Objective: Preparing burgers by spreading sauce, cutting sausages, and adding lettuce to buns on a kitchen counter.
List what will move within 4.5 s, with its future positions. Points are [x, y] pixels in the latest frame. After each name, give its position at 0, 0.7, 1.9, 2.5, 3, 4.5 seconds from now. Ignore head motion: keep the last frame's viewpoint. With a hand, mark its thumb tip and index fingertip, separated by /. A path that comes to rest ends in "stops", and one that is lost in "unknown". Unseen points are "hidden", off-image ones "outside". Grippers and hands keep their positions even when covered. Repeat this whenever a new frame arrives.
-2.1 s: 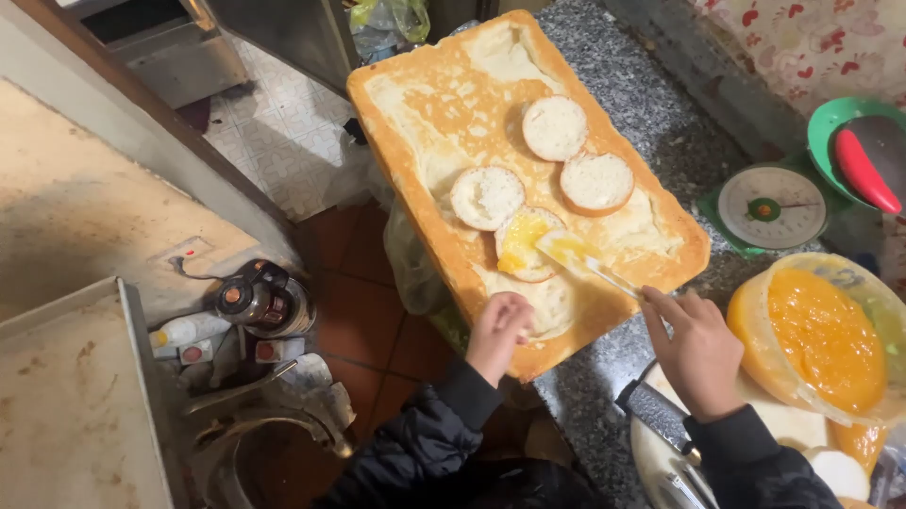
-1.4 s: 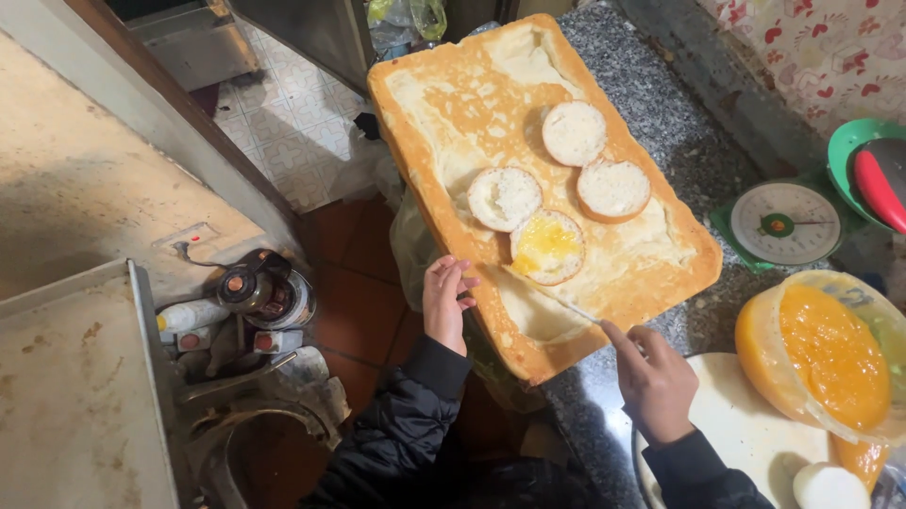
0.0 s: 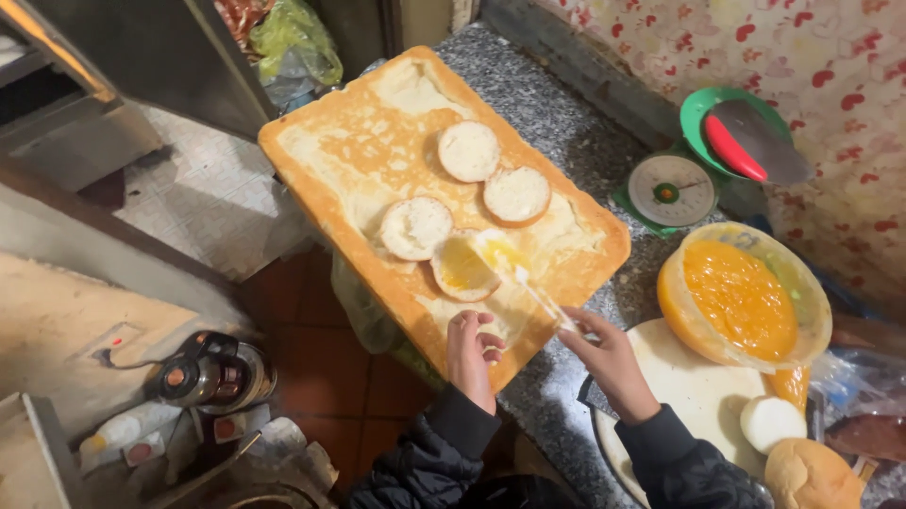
white plastic spatula: [527, 286] [749, 302] [699, 259] [567, 232] [546, 229] [557, 225]
left hand: [470, 317]/[479, 322] [642, 285]/[640, 281] [575, 243]/[571, 235] [485, 209]/[487, 217] [484, 216]/[488, 227] [490, 219]/[495, 226]
right hand: [559, 331]/[559, 311] [815, 336]/[809, 354] [761, 296]/[751, 324] [592, 251]/[594, 245] [571, 241]/[573, 237] [592, 244]/[587, 260]

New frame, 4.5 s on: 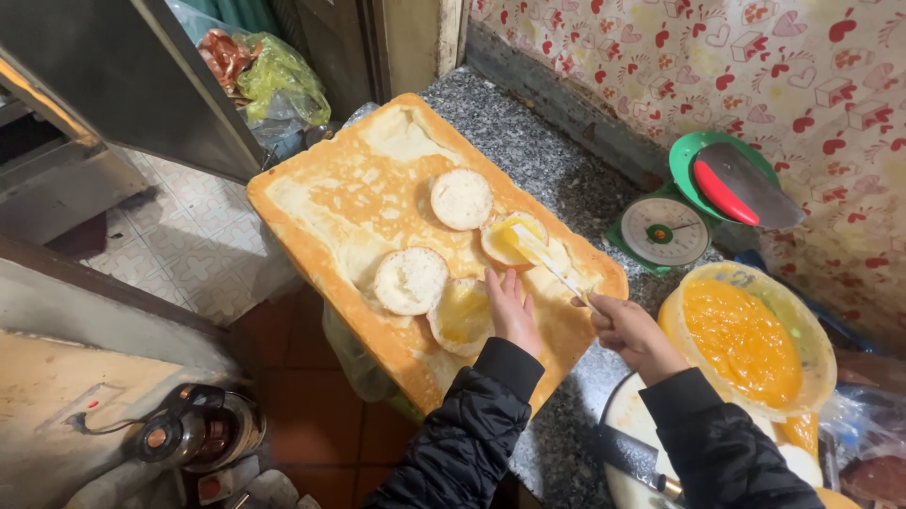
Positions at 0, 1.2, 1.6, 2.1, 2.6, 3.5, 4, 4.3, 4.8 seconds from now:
white plastic spatula: [549, 264] [748, 380] stops
left hand: [483, 271]/[488, 273] outside outside outside outside outside outside outside outside
right hand: [588, 291]/[583, 307] outside outside outside outside outside outside outside outside

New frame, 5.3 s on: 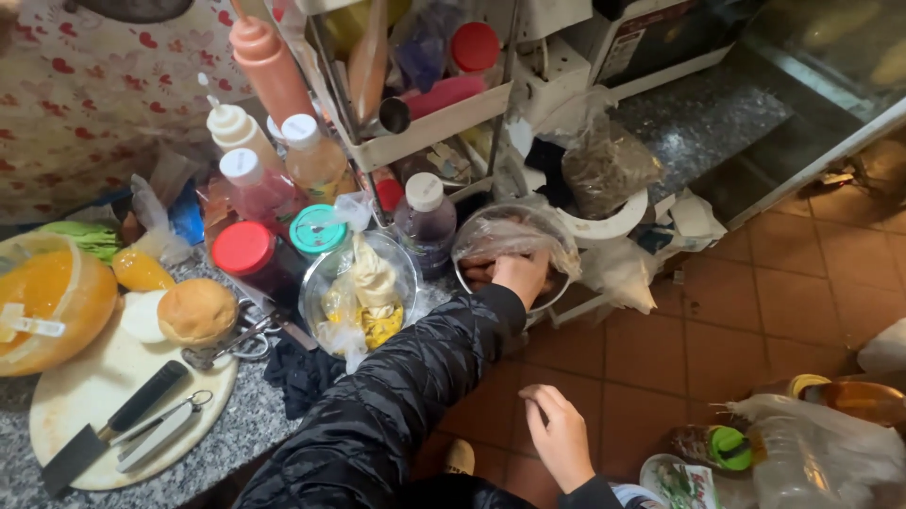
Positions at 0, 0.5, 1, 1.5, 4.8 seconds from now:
grey metal tool with hanging ring: [157, 434] [157, 434] [157, 434] [157, 434] outside
small reddish sausage: hidden hidden [264, 305] outside hidden
small reddish sausage: hidden hidden [194, 343] outside hidden
left hand: [537, 271]/[537, 250] [554, 279]/[531, 263] [293, 330]/[251, 310] outside unknown
right hand: [534, 402]/[520, 398] [539, 402]/[526, 400] [446, 435]/[437, 431] [139, 459]/[73, 463] outside

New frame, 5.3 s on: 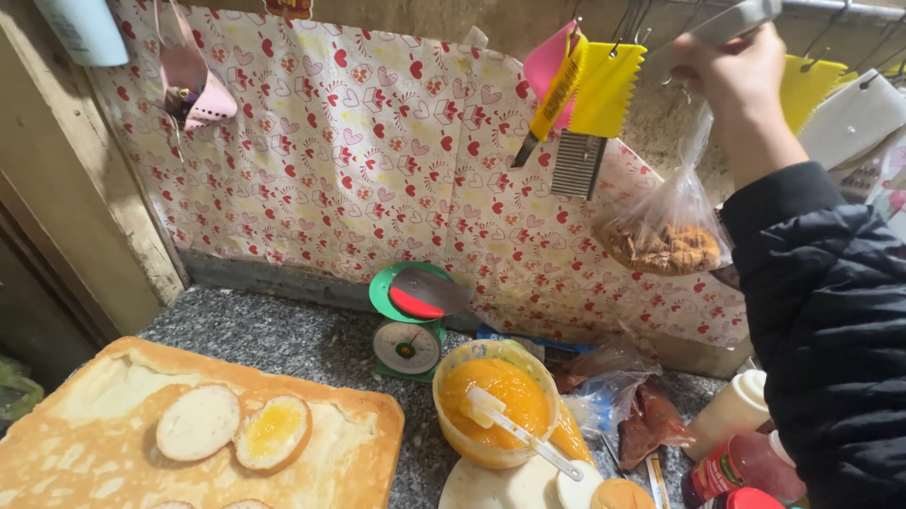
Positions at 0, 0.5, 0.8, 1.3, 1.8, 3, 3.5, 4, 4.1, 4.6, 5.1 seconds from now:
right hand: [678, 40]/[704, 31] [661, 189]/[654, 167] outside outside outside outside outside outside outside outside outside

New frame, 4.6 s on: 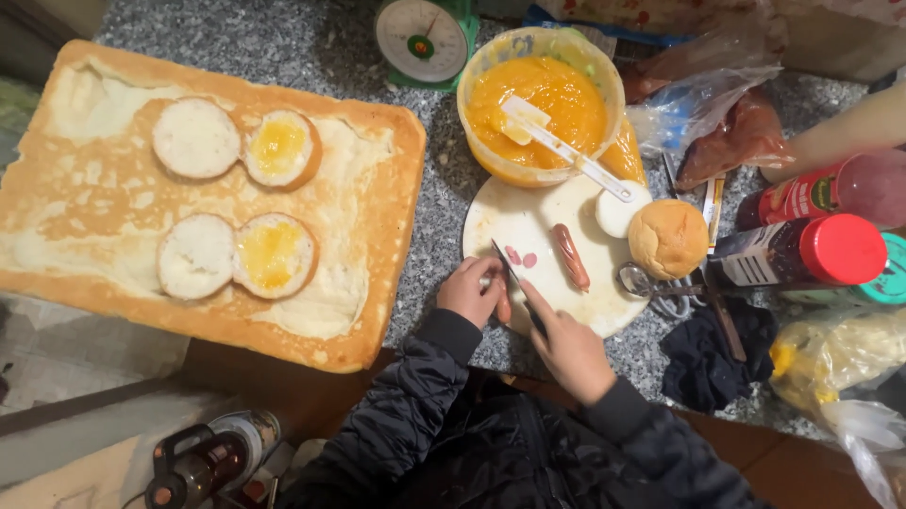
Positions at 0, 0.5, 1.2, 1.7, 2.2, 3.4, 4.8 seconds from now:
black-handled knife: [520, 286] [504, 280] [511, 293] [540, 291] [520, 287] [508, 280] [524, 291]
small reddish sausage: [501, 300] [493, 303] [494, 307] [505, 289] [505, 291] [497, 295] [500, 279]
right hand: [532, 329]/[523, 283] [521, 323]/[508, 277] [526, 332]/[514, 284] [550, 344]/[542, 290] [538, 328]/[523, 283] [524, 320]/[509, 274] [532, 337]/[527, 286]

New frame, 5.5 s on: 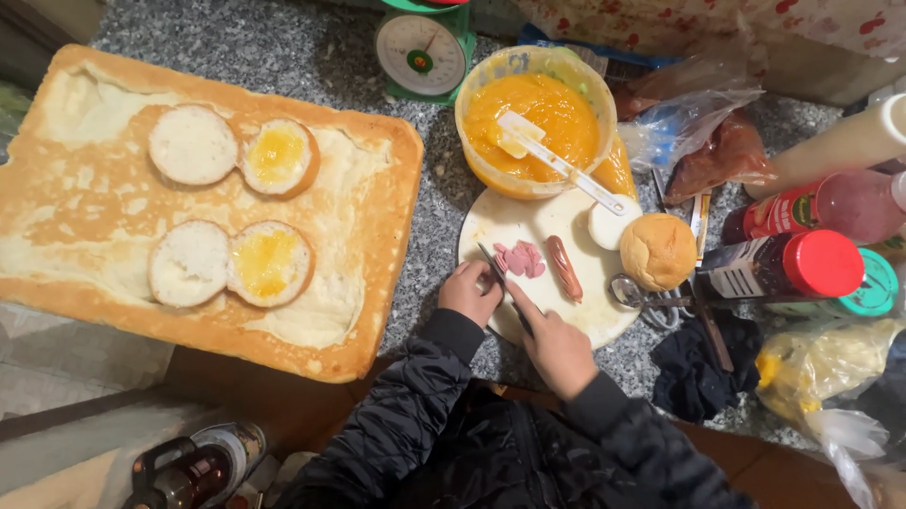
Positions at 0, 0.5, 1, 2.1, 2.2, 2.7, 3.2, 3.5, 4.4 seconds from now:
black-handled knife: [505, 288] [512, 309] [516, 313] [491, 295] [495, 296] [532, 293] [506, 273] [510, 283] [516, 306]
left hand: [497, 289]/[490, 277] [490, 288]/[486, 281] [488, 298]/[484, 285] [483, 296]/[481, 285] [478, 295]/[477, 281] [504, 280]/[500, 273] [500, 288]/[496, 272] [499, 288]/[493, 274] [499, 272]/[489, 280]
right hand: [526, 335]/[510, 283] [525, 352]/[518, 303] [530, 359]/[518, 310] [507, 332]/[495, 283] [515, 340]/[502, 292] [539, 337]/[536, 287] [523, 312]/[507, 265] [532, 328]/[514, 280] [531, 351]/[523, 301]

